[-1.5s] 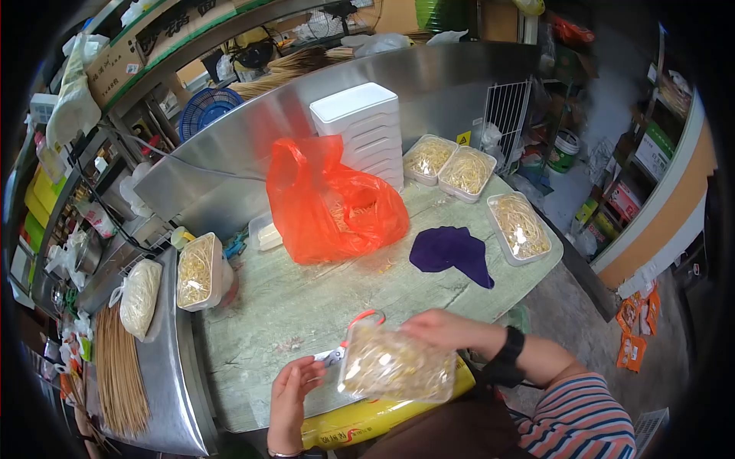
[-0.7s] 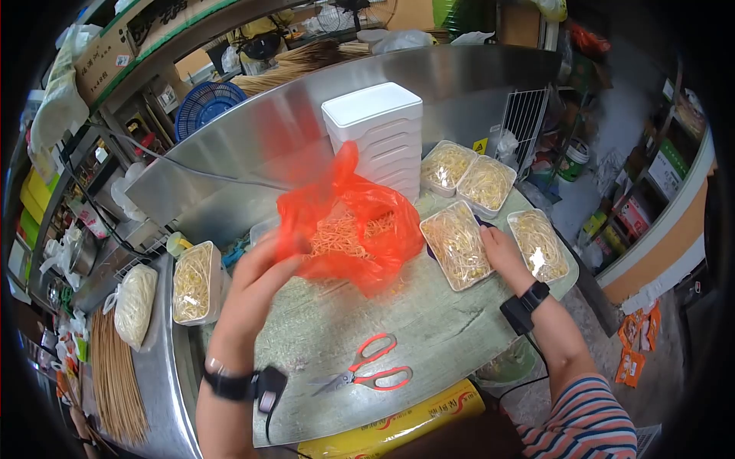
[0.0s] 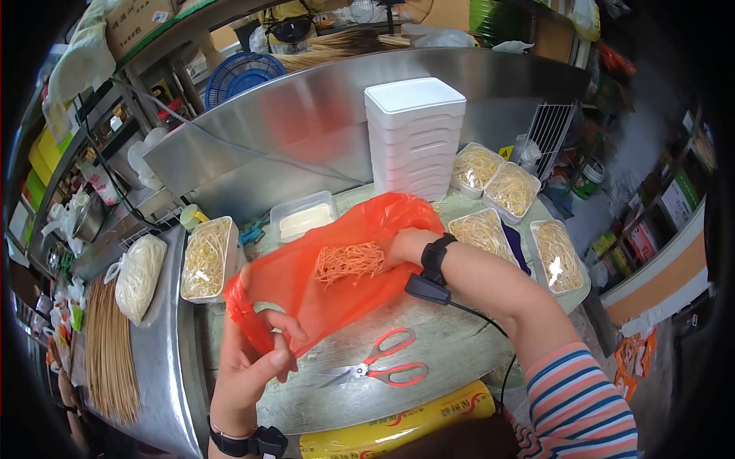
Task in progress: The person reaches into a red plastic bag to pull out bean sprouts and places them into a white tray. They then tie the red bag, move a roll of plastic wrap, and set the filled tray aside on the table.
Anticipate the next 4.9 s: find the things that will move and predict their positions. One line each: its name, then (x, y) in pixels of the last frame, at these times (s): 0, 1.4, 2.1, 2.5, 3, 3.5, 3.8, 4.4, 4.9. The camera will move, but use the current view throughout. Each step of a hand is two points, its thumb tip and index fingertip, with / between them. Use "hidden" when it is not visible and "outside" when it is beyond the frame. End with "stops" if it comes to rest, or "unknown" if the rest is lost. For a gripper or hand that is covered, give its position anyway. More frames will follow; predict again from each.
red plastic bag: (333, 270) (314, 308) (335, 333) (339, 337) (341, 333) (342, 331) (340, 335) (339, 324) (342, 324)
left hand: (285, 351)/(243, 268) (235, 434)/(174, 330) (303, 456)/(207, 374) outside/(236, 414) outside/(249, 432) outside/(242, 420) outside/(243, 412) outside/(228, 391) outside/(230, 397)
right hand: (389, 272)/(380, 243) (342, 304)/(319, 285) (387, 339)/(375, 306) (394, 319)/(389, 309) (361, 317)/(358, 312) (362, 343)/(350, 308) (372, 333)/(360, 309) (353, 313)/(339, 289) (304, 341)/(298, 331)

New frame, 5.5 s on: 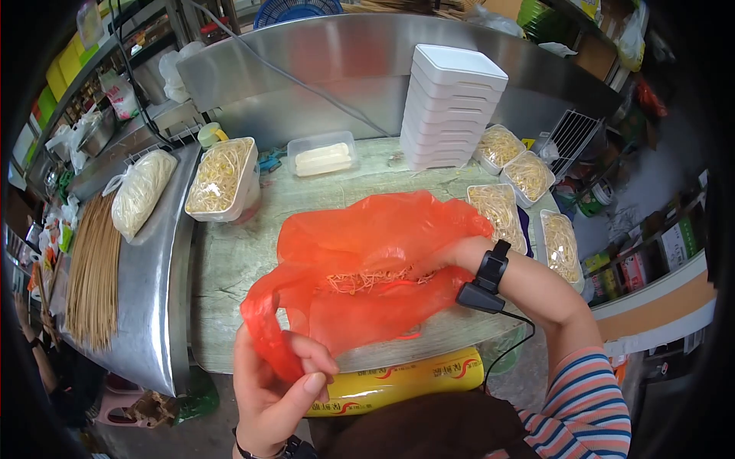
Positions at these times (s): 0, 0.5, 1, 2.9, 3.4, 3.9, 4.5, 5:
red plastic bag: (367, 273) (365, 265) (356, 250) (368, 257) stops
left hand: (319, 368)/(256, 288) (311, 345)/(246, 267) (292, 334)/(238, 261) unknown
right hand: (414, 260)/(400, 238) (410, 252)/(394, 221) (372, 231)/(349, 203) unknown

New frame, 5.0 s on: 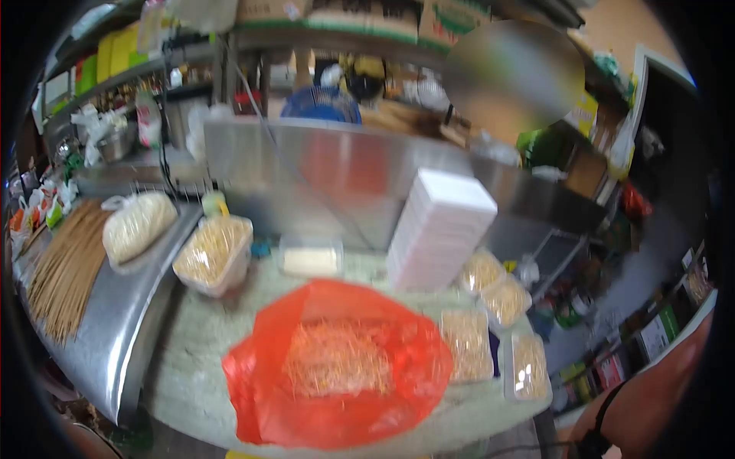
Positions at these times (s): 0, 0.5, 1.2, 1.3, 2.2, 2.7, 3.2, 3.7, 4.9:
red plastic bag: (336, 365) (336, 365) (328, 368) (327, 371) (323, 376) (323, 377) (324, 375) (320, 374) (318, 369)

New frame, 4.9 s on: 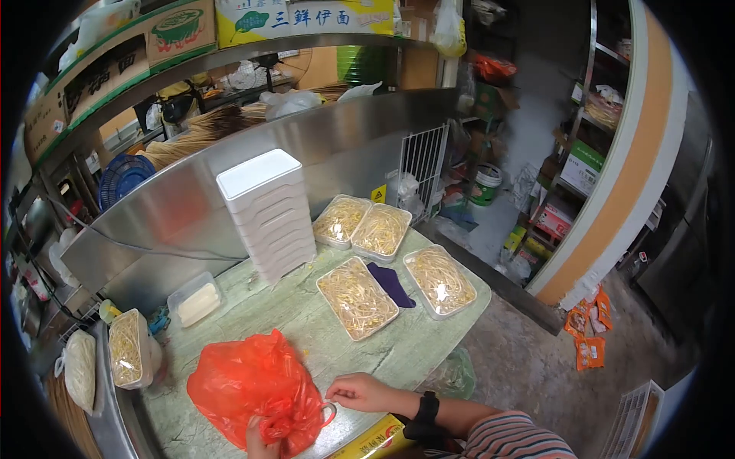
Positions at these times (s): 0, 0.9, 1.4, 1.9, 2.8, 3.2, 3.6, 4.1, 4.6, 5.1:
red plastic bag: (255, 390) (252, 392) (250, 395) (246, 393) (210, 384) (155, 378) (141, 411) (200, 446) outside outside
white foam tray: (258, 173) (258, 173) (258, 173) (250, 175) (316, 379) outside (301, 402) (283, 429) stops
left hand: (278, 432)/(270, 415) (282, 430)/(278, 417) (285, 431)/(281, 419) (280, 429)/(280, 417) (180, 393)/(172, 377) (102, 370)/(97, 354) (113, 403)/(106, 389) outside unknown
right hand: (333, 400)/(328, 397) (335, 401)/(329, 398) (335, 399)/(329, 396) (263, 189)/(255, 177) (322, 360)/(314, 353) (301, 439)/(282, 431) (311, 391)/(294, 371) (288, 392)/(274, 376) outside (234, 409)/(218, 397)

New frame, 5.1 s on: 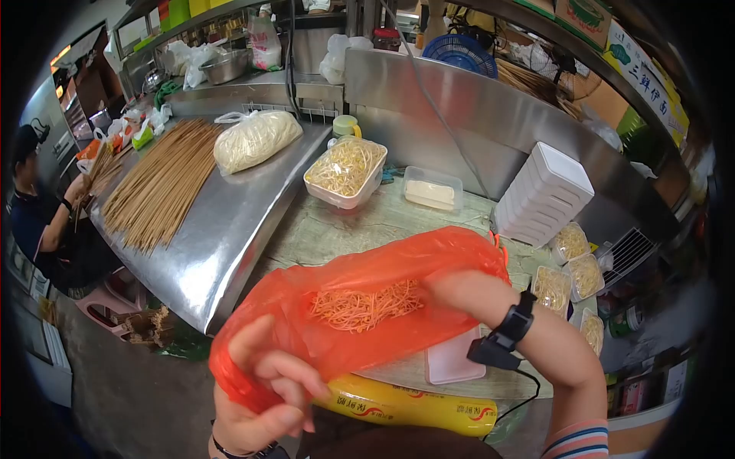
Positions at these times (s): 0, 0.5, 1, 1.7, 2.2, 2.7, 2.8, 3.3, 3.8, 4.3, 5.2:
red plastic bag: (356, 308) (346, 302) (364, 300) (368, 291) (352, 280) (402, 287) (386, 281) (346, 246) (361, 242) (383, 247) (338, 291)
handful of bean sprouts: (373, 305) (349, 303) (373, 298) (366, 312) (336, 290) (482, 272) (494, 275) (499, 316) (459, 327) (423, 340) (423, 340)
left hand: (292, 408)/(254, 301) (277, 384)/(245, 298) (294, 388)/(269, 301) (342, 359)/(324, 280) (295, 326)/(278, 257) (369, 312)/(339, 245) (402, 316)/(405, 255) (319, 244)/(313, 214) (340, 262)/(333, 230) (301, 301)/(317, 282) (239, 346)/(259, 310)
right hand: (425, 297)/(414, 275) (374, 307)/(363, 281) (412, 274)/(405, 248) (395, 302)/(383, 272) (349, 289)/(333, 263) (468, 284)/(449, 249) (481, 292)/(464, 252) (493, 332)/(486, 303) (458, 344)/(478, 310) (483, 346)/(481, 323) (328, 325)/(312, 301)

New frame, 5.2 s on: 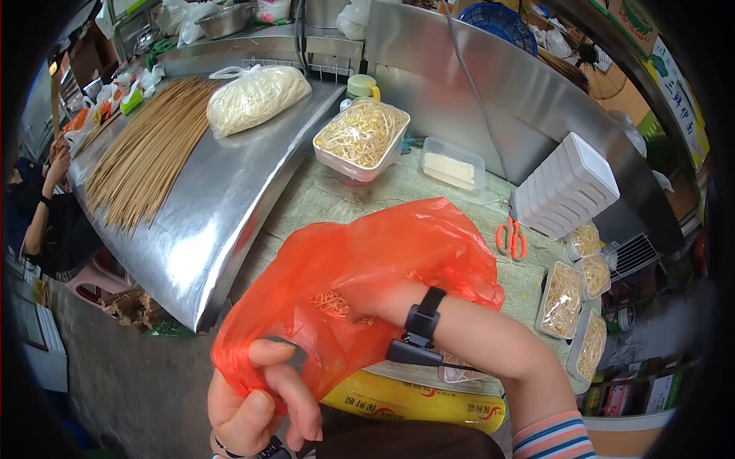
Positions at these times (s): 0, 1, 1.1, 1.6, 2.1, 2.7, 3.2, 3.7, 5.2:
red plastic bag: (362, 293) (360, 295) (355, 293) (366, 305) (374, 305) (384, 302) (392, 303) (391, 303) (394, 258)
handful of bean sprouts: hidden hidden hidden hidden hidden hidden (366, 309) (405, 305) (475, 324)
left hand: (245, 390)/(267, 334) (246, 408)/(256, 343) (247, 403)/(257, 341) (257, 412)/(265, 349) (276, 404)/(287, 335) (307, 424)/(324, 354) (328, 417)/(341, 354) (317, 408)/(334, 348) (244, 214)/(238, 166)
right hand: (341, 324)/(321, 292) (337, 307)/(316, 279) (333, 303)/(314, 277) (402, 313)/(384, 282) (416, 298)/(403, 271) (428, 288)/(413, 265) (389, 323)/(379, 311) (422, 272)/(416, 253) (485, 355)/(486, 328)

